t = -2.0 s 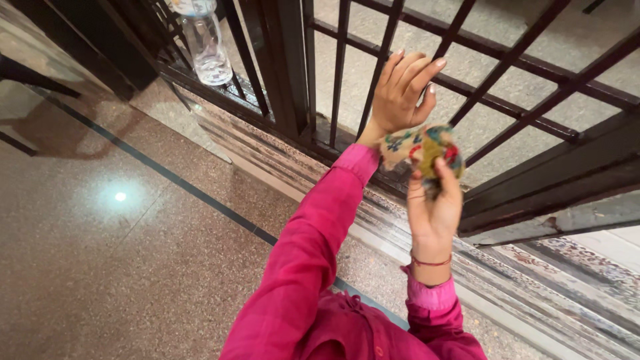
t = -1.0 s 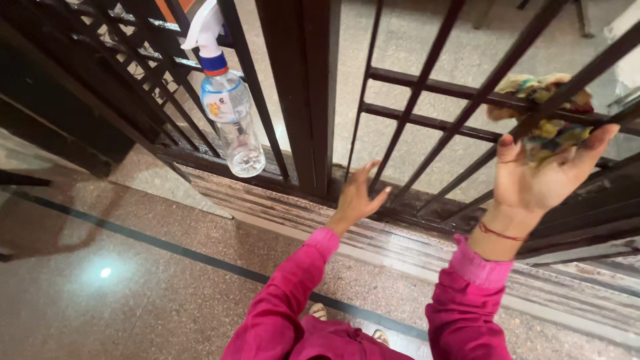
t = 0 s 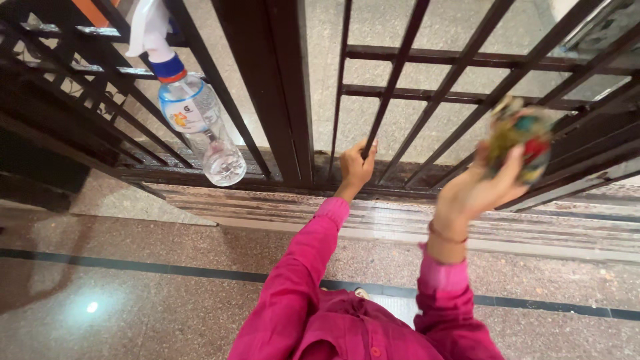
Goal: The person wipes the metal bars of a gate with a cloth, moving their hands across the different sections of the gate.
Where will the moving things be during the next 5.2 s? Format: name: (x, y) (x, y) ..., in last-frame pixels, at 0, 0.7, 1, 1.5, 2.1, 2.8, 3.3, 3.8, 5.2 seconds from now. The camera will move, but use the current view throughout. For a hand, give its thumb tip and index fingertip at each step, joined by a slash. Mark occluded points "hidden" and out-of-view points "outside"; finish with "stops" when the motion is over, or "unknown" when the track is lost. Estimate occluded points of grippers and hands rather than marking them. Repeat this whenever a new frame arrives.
multicoloured patterned cloth: (521, 138) (439, 94) (441, 90) (428, 108) (478, 94) (461, 64) (468, 80) (414, 120) (419, 111)
right hand: (515, 156)/(540, 148) (479, 112)/(455, 85) (486, 111)/(467, 87) (435, 111)/(440, 95) (557, 112)/(490, 77) (531, 79)/(487, 58) (482, 93)/(486, 71) (435, 138)/(427, 108) (418, 126)/(437, 105)

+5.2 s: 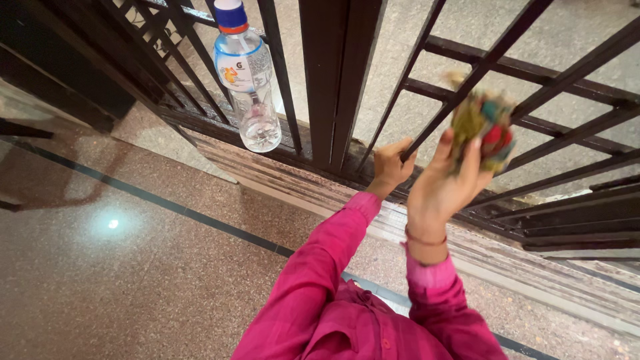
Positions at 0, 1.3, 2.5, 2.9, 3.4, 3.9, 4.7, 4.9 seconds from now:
multicoloured patterned cloth: (482, 128) (461, 103) (420, 101) (426, 88) (424, 91) (400, 139) (434, 64) (439, 60)
right hand: (476, 146)/(505, 128) (514, 136)/(482, 96) (454, 140)/(431, 102) (444, 125)/(436, 88) (451, 121)/(438, 82) (401, 143)/(414, 130) (430, 70)/(448, 45) (432, 71)/(451, 45)

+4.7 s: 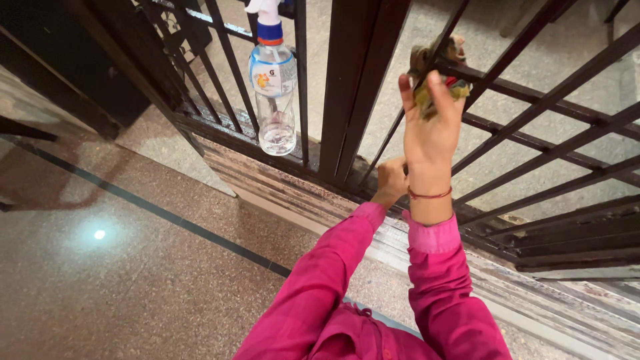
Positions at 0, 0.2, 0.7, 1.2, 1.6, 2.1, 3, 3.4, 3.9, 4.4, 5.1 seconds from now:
multicoloured patterned cloth: (440, 76) (445, 72) (521, 37) (463, 25) (451, 45) (465, 19) (450, 39) (426, 34) (527, 44) (521, 34) (518, 46)
left hand: (418, 168)/(410, 167) (418, 165)/(411, 162) (421, 160)/(419, 158) (420, 160)/(418, 158) (423, 158)/(419, 158) (422, 158)/(419, 157) (423, 160)/(416, 163) (422, 160)/(417, 162) (418, 162)/(416, 154) (416, 160)/(412, 161) (415, 162)/(414, 162)
right hand: (437, 81)/(453, 60) (438, 82)/(456, 60) (486, 64)/(519, 40) (413, 71)/(489, 14) (424, 78)/(497, 18) (454, 47)/(471, 19) (435, 73)/(431, 67) (430, 54)/(436, 47) (541, 48)/(555, 4) (529, 50)/(530, 28) (499, 65)/(568, 27)

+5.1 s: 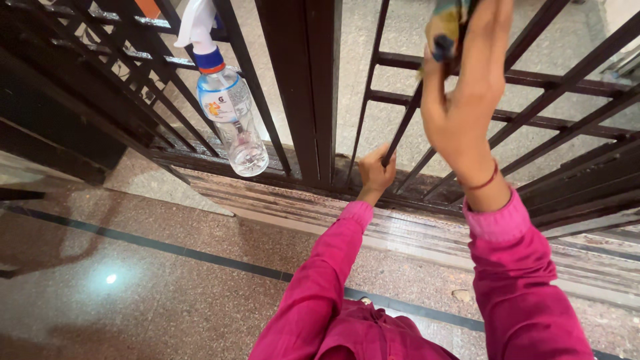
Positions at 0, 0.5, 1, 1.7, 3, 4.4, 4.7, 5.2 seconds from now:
multicoloured patterned cloth: (448, 30) (448, 45) (479, 18) (526, 61) (531, 25) outside (595, 70) outside
right hand: (437, 51)/(486, 5) (474, 13)/outside outside (553, 57)/(572, 24) (561, 27)/(541, 16) outside (560, 91)/(567, 67) (589, 69)/(621, 28)

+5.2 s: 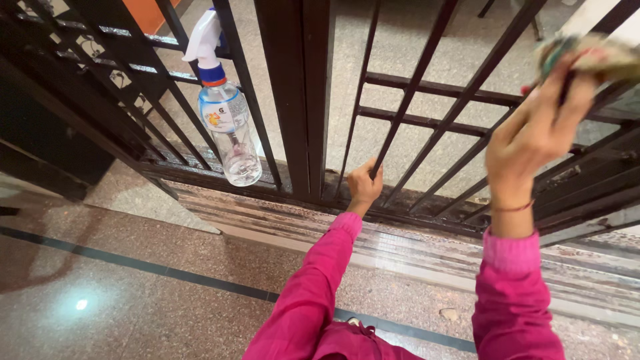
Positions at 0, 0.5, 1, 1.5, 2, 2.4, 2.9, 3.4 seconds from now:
multicoloured patterned cloth: (585, 60) (562, 47) (576, 66) outside outside outside outside outside
right hand: (545, 91)/(566, 56) (577, 65)/(598, 44) outside/(588, 43) outside (602, 117)/(625, 95) (626, 102)/outside outside outside

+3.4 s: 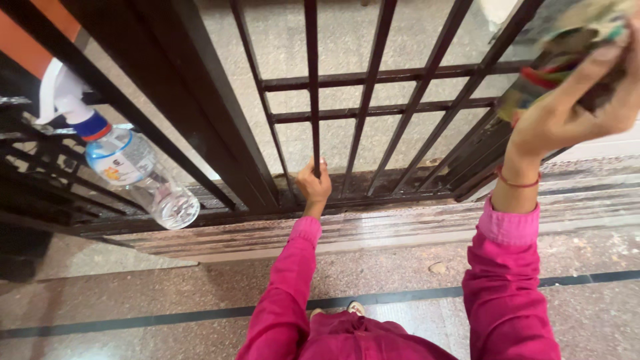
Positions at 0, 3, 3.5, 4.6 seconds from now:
multicoloured patterned cloth: (575, 50) (592, 59) (387, 209) (241, 102)
left hand: (322, 159)/(323, 161) (320, 159)/(321, 160) (326, 182)/(310, 171) (221, 86)/(204, 79)
right hand: (613, 54)/(628, 25) (602, 61)/(591, 44) (398, 197)/(399, 195) (365, 82)/(399, 57)

